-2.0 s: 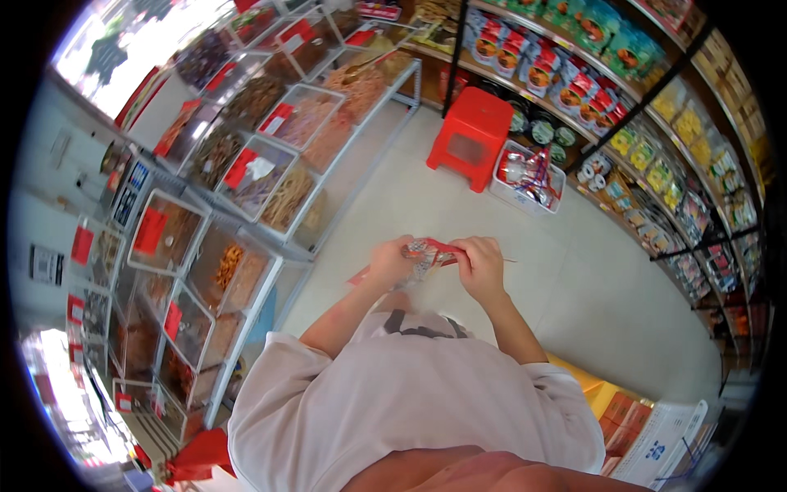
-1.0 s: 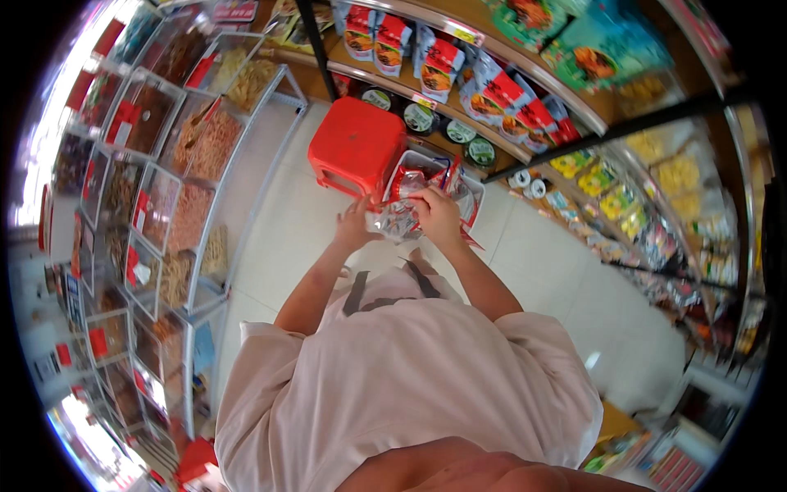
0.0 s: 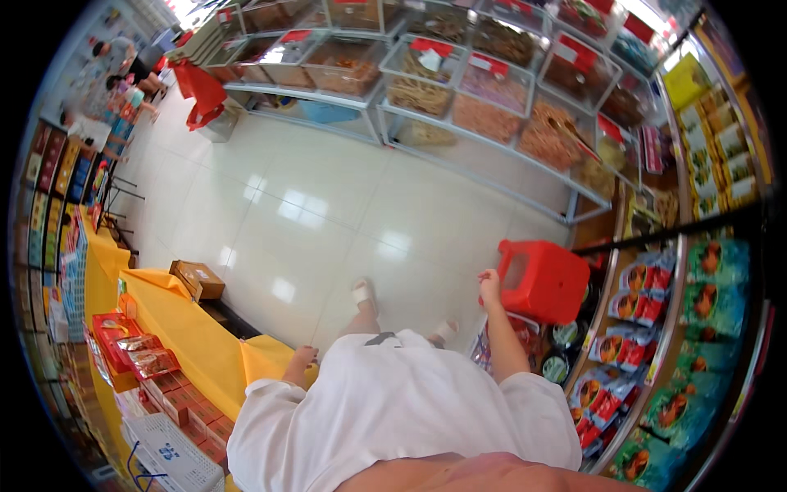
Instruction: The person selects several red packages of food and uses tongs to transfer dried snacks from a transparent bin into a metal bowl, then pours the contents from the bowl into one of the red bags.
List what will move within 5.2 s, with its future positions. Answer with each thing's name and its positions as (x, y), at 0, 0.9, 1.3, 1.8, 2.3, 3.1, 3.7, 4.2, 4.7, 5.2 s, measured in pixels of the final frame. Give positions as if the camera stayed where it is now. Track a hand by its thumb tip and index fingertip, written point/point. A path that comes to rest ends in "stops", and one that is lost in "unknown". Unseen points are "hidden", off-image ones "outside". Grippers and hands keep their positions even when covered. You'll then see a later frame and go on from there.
left hand: (320, 356)/(318, 352) (291, 207)/(293, 209) (294, 153)/(296, 156) (314, 122)/(313, 125) (292, 174)/(289, 178) (310, 148)/(307, 158) (317, 143)/(309, 154) (317, 146)/(314, 154) (321, 136)/(318, 141) (298, 112)/(299, 116)
right hand: (485, 272)/(480, 274) (441, 130)/(439, 129) (410, 50)/(406, 51) outside outside outside outside outside unknown

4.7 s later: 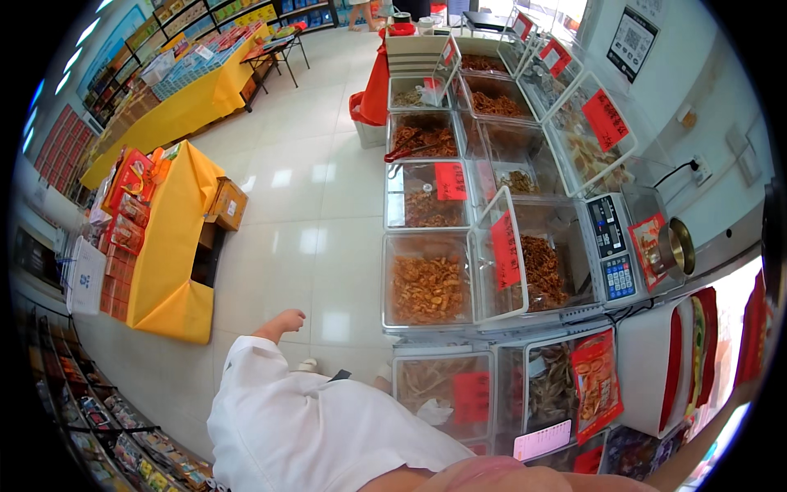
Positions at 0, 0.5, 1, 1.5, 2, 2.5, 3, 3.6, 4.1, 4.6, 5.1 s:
red zip bag with clear window: hidden (624, 256) (378, 262) (378, 187) (415, 193) (426, 253) (423, 216) stops
red zip bag with clear window: hidden (594, 311) (348, 276) (359, 204) (406, 193) (426, 253) (423, 216) stops
clear bin lid with red price label: (445, 68) (445, 68) (445, 68) (445, 68) (445, 68) (445, 68) (445, 68) (445, 68) (450, 71) (446, 66) (424, 40)
left hand: (301, 323)/(304, 317) (305, 291)/(311, 287) (283, 241)/(306, 243) (335, 176)/(349, 172) (379, 141)/(394, 144) (376, 117)/(382, 122) (377, 115)/(381, 120) (419, 85)/(424, 86) (450, 85)/(448, 86) (447, 70)/(445, 71) (425, 47)/(423, 47)

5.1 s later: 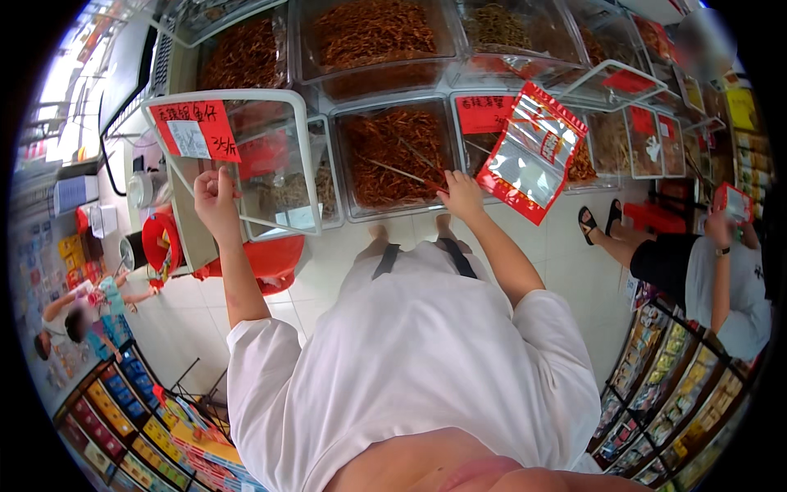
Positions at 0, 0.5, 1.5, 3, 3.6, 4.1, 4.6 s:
clear bin lid with red price label: (236, 160) (258, 177) (294, 180) (388, 162) (399, 152) (397, 153) (391, 154)
metal tongs with red handles: (412, 167) (418, 164) (523, 170) (611, 47) stops
left hand: (223, 169)/(221, 176) (234, 194)/(235, 202) (272, 184)/(270, 190) (379, 169)/(366, 171) (393, 152)/(381, 153) (398, 151)/(384, 152) (398, 173)/(384, 160)
right hand: (442, 194)/(449, 172) (448, 186)/(453, 165) (558, 227)/(565, 208) (633, 43)/(637, 36) (572, 223)/(571, 212) (555, 192)/(564, 184) (550, 170)/(558, 171)

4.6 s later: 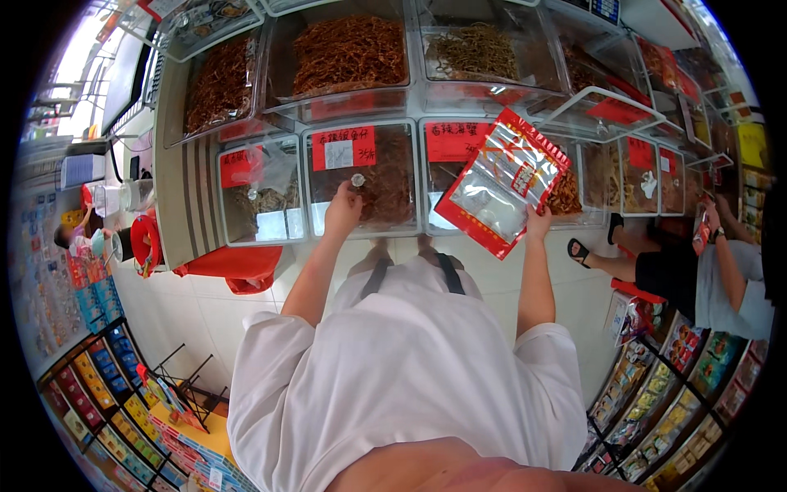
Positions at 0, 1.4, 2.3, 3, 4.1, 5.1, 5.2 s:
red zip bag with clear window: (504, 183) (541, 194) (411, 239) (439, 199) (523, 257) (535, 287) (534, 286)
red zip bag with clear window: (504, 183) (405, 163) (451, 169) stops
left hand: (360, 197)/(349, 183) (382, 141)/(392, 134) (356, 259)/(363, 247) (474, 279)/(481, 272) (508, 311)/(494, 303) (502, 334)/(492, 325) (501, 336)/(491, 327)
right hand: (528, 202)/(539, 203) (557, 243)/(559, 235) (485, 224)/(472, 206) (482, 285)/(494, 259) (478, 276)/(483, 267) (485, 316)/(490, 306) (485, 315)/(490, 305)

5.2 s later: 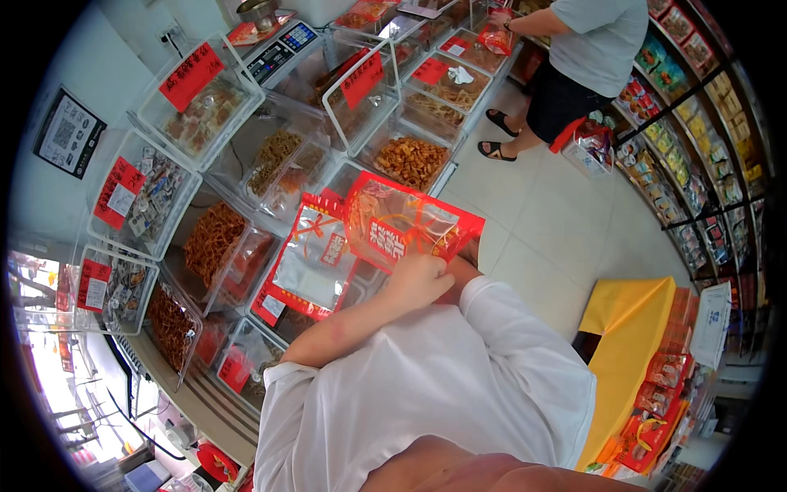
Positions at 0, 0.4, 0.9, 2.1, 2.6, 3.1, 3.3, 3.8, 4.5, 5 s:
red zip bag with clear window: (409, 228) (397, 243) (359, 247) (311, 286) (311, 306) (307, 294) (302, 290) (302, 278) (301, 289) (278, 242)
bowl-shaped metal funnel: (258, 10) (258, 10) (258, 10) (258, 10) (258, 10) (258, 10) (258, 10) (258, 10) (259, 6) outside
left hand: (448, 277)/(435, 281) (448, 279)/(440, 258) (379, 265)/(359, 213) (348, 316)/(280, 301) (328, 321)/(299, 316) (319, 318)/(295, 307) (323, 315)/(297, 306) (335, 293)/(313, 294) (316, 286)/(307, 300) (300, 247)/(274, 256)
right hand: (411, 280)/(409, 271) (405, 273)/(403, 265) (384, 244)/(384, 237) (350, 290)/(316, 264) (350, 297)/(321, 275) (396, 114)/(390, 110) (357, 55)/(357, 49) (322, 45)/(322, 41) (270, 6)/(280, 9) outside

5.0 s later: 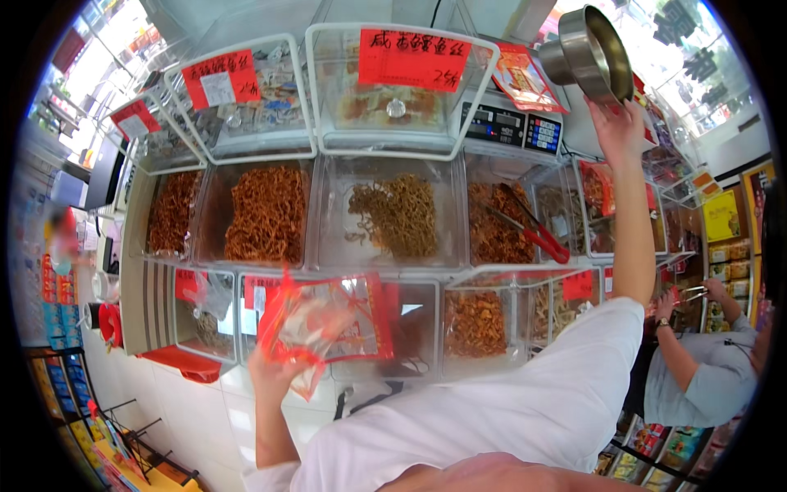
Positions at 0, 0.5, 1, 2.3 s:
red zip bag with clear window: (301, 326) (289, 345) (299, 393) (281, 381)
metal tongs with red handles: (531, 225) (531, 225) (531, 225) (543, 202)
bowl-shaped metal funnel: (590, 55) (357, 468) (261, 465) (249, 370)
left hand: (309, 358)/(287, 328) (353, 372)/(311, 323) (312, 414)/(292, 381) (248, 398)/(226, 379)
right hand: (624, 105)/(608, 91) (514, 357)/(474, 318) (355, 453)/(355, 399) (570, 228)/(571, 214)

